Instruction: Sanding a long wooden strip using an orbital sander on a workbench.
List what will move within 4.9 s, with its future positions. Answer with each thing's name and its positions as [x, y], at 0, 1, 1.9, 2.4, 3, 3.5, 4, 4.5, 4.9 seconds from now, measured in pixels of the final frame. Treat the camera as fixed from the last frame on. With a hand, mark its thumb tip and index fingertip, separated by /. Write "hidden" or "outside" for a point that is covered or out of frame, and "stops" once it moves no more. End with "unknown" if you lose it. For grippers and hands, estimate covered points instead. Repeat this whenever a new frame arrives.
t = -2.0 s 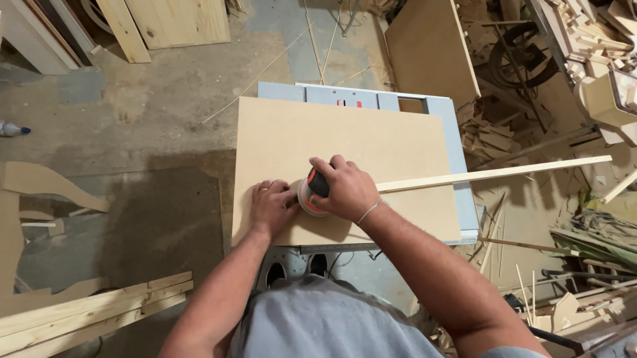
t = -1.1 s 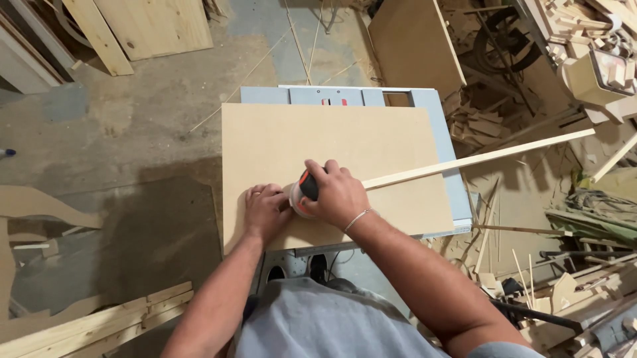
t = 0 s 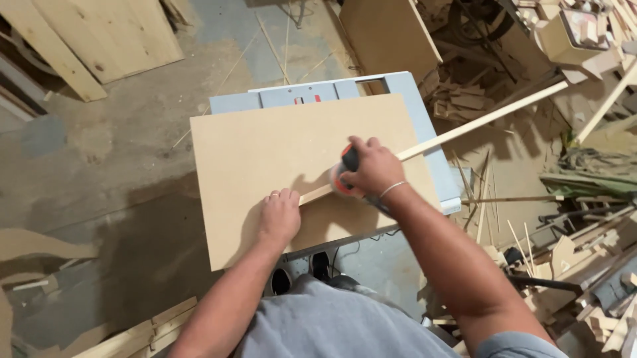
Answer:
orange and black orbital sander: [347, 173] [360, 178] [319, 194] [403, 166] [381, 172] [310, 197] [350, 182] [432, 166] [389, 178]
long notched wooden strip: [422, 147] [400, 175] [385, 183] [383, 184] [384, 186] [366, 190] [328, 199] [331, 200] [333, 201]
left hand: [298, 206]/[293, 205] [244, 243]/[226, 238] [263, 225]/[251, 221] [274, 230]/[253, 224] [289, 227]/[271, 221] [261, 233]/[255, 221] [236, 236]/[215, 233] [237, 236]/[215, 233] [296, 229]/[279, 213]
right hand: [345, 178]/[352, 140] [356, 185]/[366, 148] [315, 205]/[319, 165] [404, 164]/[418, 131] [378, 173]/[393, 139] [305, 214]/[305, 172] [346, 192]/[353, 153] [433, 166]/[446, 134] [386, 184]/[397, 147]

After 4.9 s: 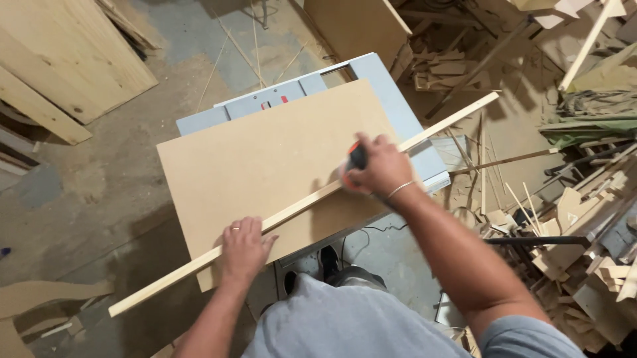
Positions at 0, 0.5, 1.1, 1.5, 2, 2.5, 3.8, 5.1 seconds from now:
orange and black orbital sander: [355, 168] [341, 174] [389, 149] [363, 160] [344, 163] [300, 182] [194, 259] [283, 183]
long notched wooden strip: [311, 200] [299, 202] [293, 208] [307, 196] [340, 166] [354, 155] [323, 170] [323, 163]
left hand: [278, 235]/[260, 223] [273, 227]/[251, 230] [155, 286]/[130, 284] [184, 271]/[158, 277] [249, 230]/[225, 235] [228, 235]/[212, 235] [189, 270]/[188, 261] [167, 262]/[170, 268]
right hand: [353, 175]/[358, 135] [332, 177]/[339, 149] [384, 152]/[396, 114] [362, 161]/[367, 123] [341, 167]/[347, 129] [297, 192]/[295, 149] [203, 272]/[174, 239] [283, 191]/[277, 152]

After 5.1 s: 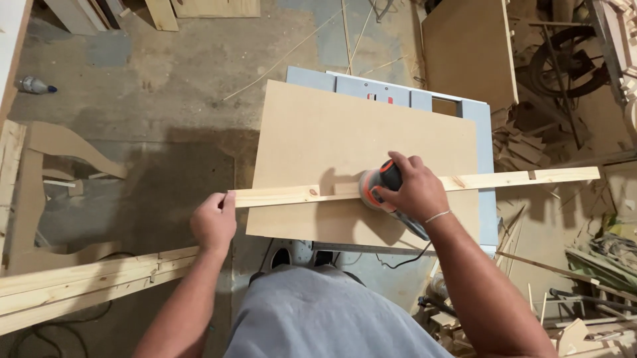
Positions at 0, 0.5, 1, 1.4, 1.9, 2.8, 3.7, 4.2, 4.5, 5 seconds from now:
orange and black orbital sander: [381, 186] [353, 190] [350, 194] [350, 202] [352, 206] [412, 200] [331, 207] [287, 216] [280, 216] [279, 213]
long notched wooden strip: [418, 186] [425, 190] [429, 198] [436, 202] [447, 201] [450, 204] [434, 210] [425, 213] [426, 215] [433, 220]
left hand: [231, 194]/[229, 200] [255, 191]/[243, 200] [263, 193]/[250, 192] [312, 211]/[297, 194] [317, 213]/[308, 191] [319, 217]/[315, 194] [239, 185]/[264, 165] [217, 190]/[252, 160] [217, 188]/[254, 159] [221, 187]/[258, 161]
right hand: [379, 193]/[390, 155] [352, 201]/[358, 161] [349, 204]/[355, 166] [350, 214]/[355, 176] [351, 216]/[357, 179] [412, 204]/[426, 172] [332, 219]/[333, 180] [289, 229]/[283, 190] [281, 227]/[277, 189] [280, 223]/[277, 186]

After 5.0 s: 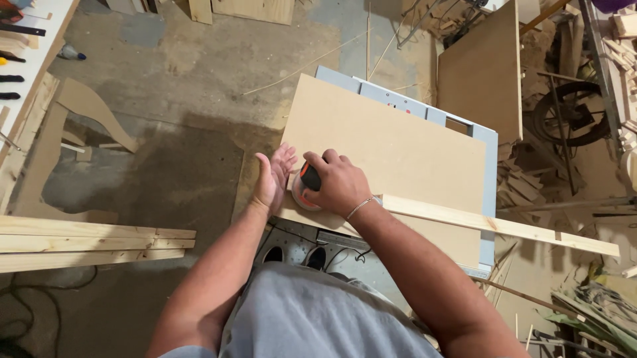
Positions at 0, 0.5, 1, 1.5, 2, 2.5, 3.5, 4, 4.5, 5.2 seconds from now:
orange and black orbital sander: [307, 185] [305, 185] [313, 186] [373, 192] [381, 203] [411, 199] [443, 199] [397, 185] [375, 178] [455, 200]
long notched wooden strip: [447, 216] [448, 219] [451, 222] [455, 222] [454, 221] [469, 223] [418, 204] [424, 197] stops
left hand: [253, 155]/[288, 140] [257, 154]/[289, 140] [269, 154]/[293, 142] [312, 195]/[317, 174] [314, 192]/[317, 170] [339, 200]/[337, 182] [315, 198]/[309, 176] [339, 197]/[330, 181] [341, 199]/[332, 180] [349, 198]/[330, 182]
right hand: [306, 194]/[308, 160] [305, 194]/[307, 159] [312, 195]/[316, 161] [370, 198]/[385, 166] [376, 210]/[391, 179] [411, 205]/[428, 177] [440, 202]/[461, 178] [395, 193]/[411, 164] [369, 184]/[383, 161] [453, 202]/[468, 178]

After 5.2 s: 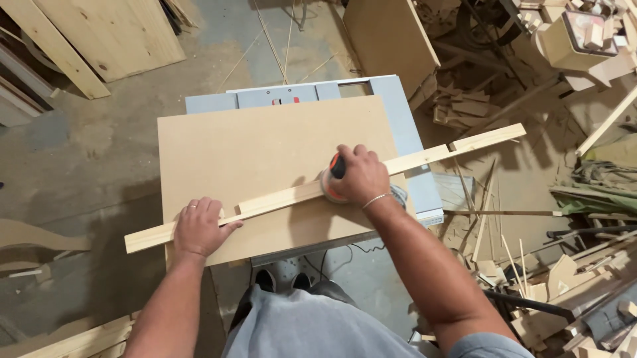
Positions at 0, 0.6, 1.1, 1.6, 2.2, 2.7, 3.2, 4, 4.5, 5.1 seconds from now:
orange and black orbital sander: [336, 178] [393, 161] [399, 159] [340, 173] [261, 195] [243, 199] [293, 182] [369, 160] [399, 151] [322, 173]
long notched wooden strip: [323, 187] [328, 185] [326, 187] [331, 185] [330, 182] [326, 182] [319, 186] [324, 183] [323, 184] [277, 194]
left hand: [243, 222]/[216, 216] [243, 221]/[216, 217] [244, 220]/[217, 217] [247, 223]/[219, 216] [244, 221]/[217, 215] [243, 225]/[214, 219] [242, 224]/[213, 219] [243, 223]/[216, 219] [241, 224]/[213, 224] [244, 225]/[226, 203]
right hand: [333, 182]/[341, 151] [392, 159]/[404, 134] [401, 157]/[412, 133] [339, 180]/[343, 143] [262, 205]/[257, 168] [245, 207]/[238, 172] [293, 191]/[290, 154] [370, 160]/[379, 129] [400, 147]/[413, 121] [318, 180]/[325, 144]

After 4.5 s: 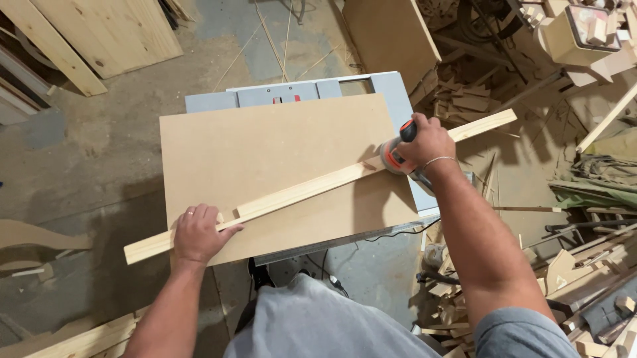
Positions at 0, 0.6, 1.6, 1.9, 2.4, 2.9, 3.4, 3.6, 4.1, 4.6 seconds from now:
orange and black orbital sander: [400, 150] [323, 173] [369, 161] [367, 160] [362, 165] [327, 175] [310, 180] [327, 175] [365, 166] [343, 172]
long notched wooden strip: [324, 183] [278, 194] [261, 204] [262, 204] [259, 205] stops
left hand: [243, 225]/[214, 224] [246, 225]/[227, 203] [261, 217]/[241, 203] [261, 216]/[240, 205] [261, 217]/[238, 207] stops
right hand: [401, 146]/[414, 119] [319, 180]/[326, 144] [369, 162]/[381, 131] [367, 162]/[379, 131] [360, 166]/[374, 135] [326, 182]/[332, 146] [312, 187]/[312, 152] [326, 181]/[331, 145] [364, 166]/[376, 135] [344, 176]/[352, 142]

